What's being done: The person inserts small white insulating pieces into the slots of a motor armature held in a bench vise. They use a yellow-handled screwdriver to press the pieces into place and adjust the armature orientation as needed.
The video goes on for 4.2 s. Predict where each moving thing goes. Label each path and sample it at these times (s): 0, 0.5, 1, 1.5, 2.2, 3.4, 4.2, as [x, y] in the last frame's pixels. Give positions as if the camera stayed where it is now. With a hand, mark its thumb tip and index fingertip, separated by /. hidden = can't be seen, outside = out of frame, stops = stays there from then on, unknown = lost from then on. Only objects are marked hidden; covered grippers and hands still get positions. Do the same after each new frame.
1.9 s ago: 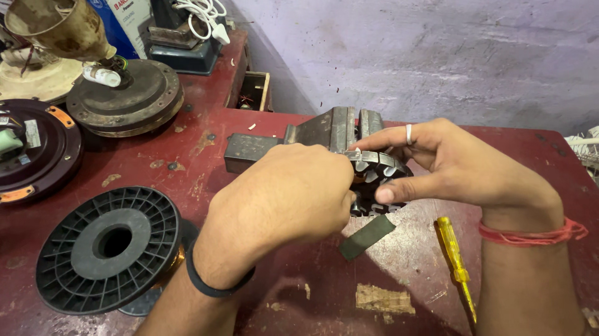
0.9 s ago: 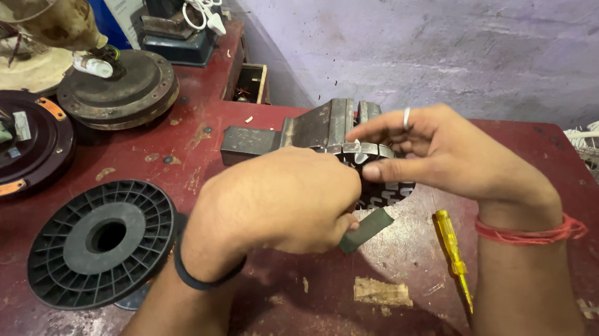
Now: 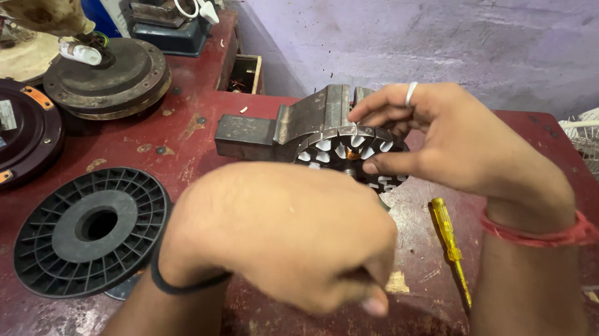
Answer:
black spool of copper wire: [95, 232] [95, 232] [95, 232] [95, 232] [95, 232] [95, 232] [111, 215]
left hand: [379, 312]/[358, 301] [372, 323]/[352, 313] [335, 126]/[336, 88] [322, 153]/[345, 124] [347, 163]/[362, 121] [363, 141]/[382, 100] [143, 262]/[120, 185]
right hand: [365, 169]/[350, 119] [366, 206]/[344, 175] [352, 316]/[372, 292] [394, 143]/[396, 95] [373, 159]/[370, 99] [449, 183]/[450, 191] [448, 180]/[449, 182]

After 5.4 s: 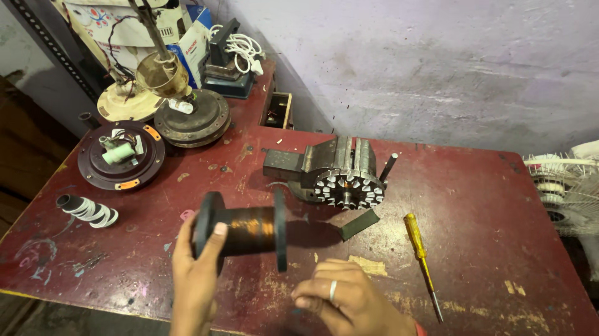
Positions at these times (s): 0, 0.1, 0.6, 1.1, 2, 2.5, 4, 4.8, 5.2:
black spool of copper wire: [243, 231] [234, 233] [198, 253] [214, 284] [201, 277] stops
left hand: [219, 225]/[206, 211] [207, 233]/[198, 215] [206, 262]/[173, 225] [243, 307]/[226, 255] [345, 194]/[343, 202] [358, 227]/[356, 232] [344, 190]/[331, 183] [364, 214]/[354, 229] [356, 232]/[358, 241]
right hand: [299, 303]/[301, 297] [313, 287]/[314, 285] [372, 313]/[371, 311] [353, 232]/[358, 220] [364, 196]/[367, 180] [353, 204]/[346, 187] [351, 189]/[349, 169] [350, 194]/[348, 179] [351, 198]/[348, 179]

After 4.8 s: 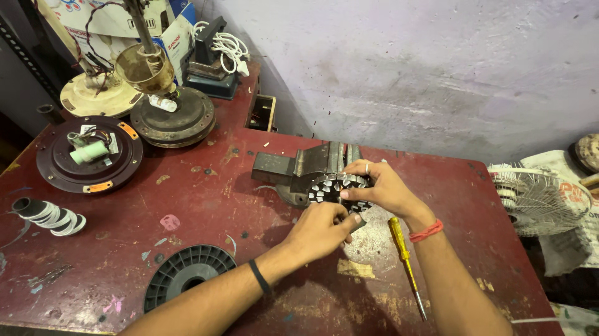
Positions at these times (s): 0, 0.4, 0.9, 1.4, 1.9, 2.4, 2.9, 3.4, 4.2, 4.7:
yellow-handled screwdriver: [406, 261] [406, 261] [406, 261] [406, 261] [406, 261] [406, 261] [406, 262] [460, 176] [375, 156] [354, 144]
left hand: [361, 217]/[350, 232] [353, 235]/[353, 243] [341, 244]/[343, 249] [331, 268]/[338, 269] [344, 318]/[353, 326] [335, 208]/[340, 213] [336, 243]/[343, 247] [332, 246]/[338, 253] [318, 245]/[335, 254] [317, 244]/[338, 254]
right hand: [345, 197]/[342, 182] [345, 201]/[342, 183] [345, 201]/[344, 180] [348, 192]/[353, 172] [347, 215]/[341, 211] [329, 283]/[326, 282] [393, 253]/[403, 244] [450, 173]/[457, 159] [371, 151]/[375, 138] [351, 138]/[347, 132]

